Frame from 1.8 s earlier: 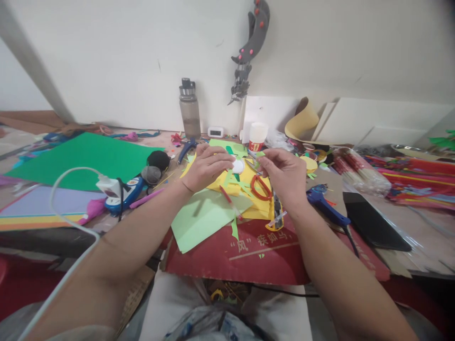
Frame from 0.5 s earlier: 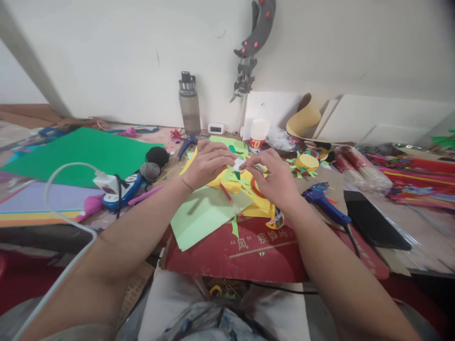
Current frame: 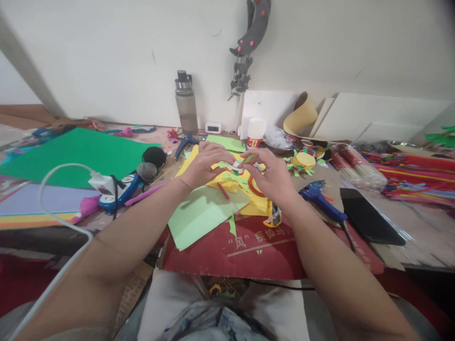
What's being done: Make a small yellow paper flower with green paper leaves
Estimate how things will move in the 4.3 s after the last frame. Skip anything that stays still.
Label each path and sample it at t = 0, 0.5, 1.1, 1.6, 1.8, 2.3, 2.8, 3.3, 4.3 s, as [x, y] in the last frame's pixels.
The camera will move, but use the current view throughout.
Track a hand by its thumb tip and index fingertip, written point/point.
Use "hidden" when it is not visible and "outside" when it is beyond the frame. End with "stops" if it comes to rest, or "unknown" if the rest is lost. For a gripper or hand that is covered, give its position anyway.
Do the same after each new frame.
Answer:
light green paper leaf strip: [246, 162] [242, 158] [243, 160] [245, 158] [245, 158] [249, 155] [247, 156] [251, 153] [260, 150]
right hand: [245, 164]/[241, 158] [248, 162]/[245, 151] [251, 160]/[247, 159] [252, 160]/[249, 159] [253, 160]/[250, 159] [251, 159]/[247, 158] [250, 162]/[245, 162] [249, 157]/[249, 154] [253, 150]/[257, 160]

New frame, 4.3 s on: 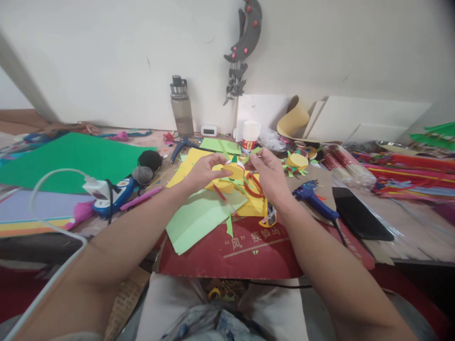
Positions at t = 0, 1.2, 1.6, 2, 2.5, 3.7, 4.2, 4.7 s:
yellow round paper flower with green leaves: [234, 170] [234, 170] [231, 164] [231, 162] [230, 163] [233, 167] [231, 165] [229, 162]
light green paper leaf strip: [254, 152] [255, 152] [243, 147] [240, 146] [240, 147] [244, 148] [245, 148] [240, 146]
left hand: [234, 175]/[226, 167] [234, 175]/[228, 166] [232, 169]/[224, 162] [229, 167]/[224, 163] [229, 165]/[225, 163] [225, 156]/[224, 164] [223, 154]/[223, 162] [229, 166]/[225, 160]
right hand: [247, 153]/[252, 162] [249, 152]/[252, 161] [242, 157]/[240, 158] [236, 164]/[236, 162] [235, 166]/[236, 163] [239, 165]/[238, 160] [239, 165]/[240, 160] [240, 161]/[242, 156]

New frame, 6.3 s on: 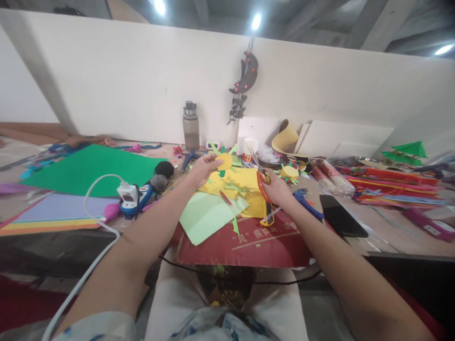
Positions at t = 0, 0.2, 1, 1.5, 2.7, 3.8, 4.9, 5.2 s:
yellow round paper flower with green leaves: [224, 162] [221, 159] [221, 159] [225, 162] [228, 165] [215, 160] [208, 163] [208, 163]
scissors with red and yellow handles: [261, 178] [258, 171] [254, 176] [253, 178] [252, 178] [256, 179] [253, 182] [253, 182]
left hand: [224, 161]/[219, 159] [222, 158]/[216, 157] [221, 158]/[218, 155] [225, 162]/[222, 160] [228, 165]/[224, 162] [214, 156]/[216, 155] [207, 159]/[208, 159] [207, 159]/[207, 160]
right hand: [261, 183]/[261, 170] [251, 177]/[248, 168] [240, 184]/[249, 188] [239, 186]/[248, 190] [238, 187]/[246, 188] [244, 187]/[247, 181] [241, 189]/[246, 190] [241, 189]/[246, 191]

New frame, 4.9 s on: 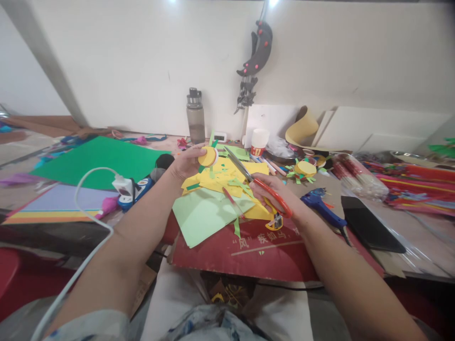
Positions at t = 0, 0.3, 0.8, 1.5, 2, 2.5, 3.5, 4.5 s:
yellow round paper flower with green leaves: [208, 156] [207, 156] [212, 162] [239, 177] [245, 173] [218, 155] [213, 162] [215, 161]
scissors with red and yellow handles: [255, 182] [254, 182] [258, 178] [264, 171] [267, 171] [280, 164] [260, 182] [261, 181]
left hand: [207, 152]/[208, 152] [206, 152]/[207, 153] [214, 160]/[214, 155] [241, 178]/[241, 166] [244, 173]/[243, 162] [219, 152]/[217, 148] [214, 160]/[213, 155] [215, 161]/[216, 156]
right hand: [243, 188]/[250, 189] [243, 188]/[250, 189] [246, 184]/[254, 181] [247, 180]/[259, 162] [251, 173]/[262, 164] [265, 164]/[264, 158] [247, 187]/[256, 193] [246, 183]/[256, 189]

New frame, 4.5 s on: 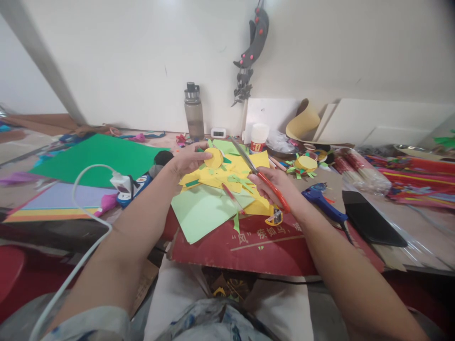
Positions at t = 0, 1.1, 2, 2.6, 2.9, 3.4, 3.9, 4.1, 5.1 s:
yellow round paper flower with green leaves: [213, 157] [232, 163] [227, 159] [239, 168] [245, 169] stops
scissors with red and yellow handles: [259, 176] [259, 177] [264, 180] [264, 191] stops
left hand: [213, 156]/[214, 151] [229, 164]/[227, 157] [233, 163]/[229, 160] [241, 173]/[238, 167] [243, 169]/[241, 153] [244, 169]/[240, 166] [245, 169]/[241, 169] [245, 166]/[240, 170] [245, 172]/[239, 175]
right hand: [245, 178]/[255, 185] [244, 175]/[252, 182] [263, 182]/[263, 175] [245, 177]/[248, 159] [246, 172]/[251, 168] [253, 166]/[254, 165] [252, 167]/[254, 169] stops

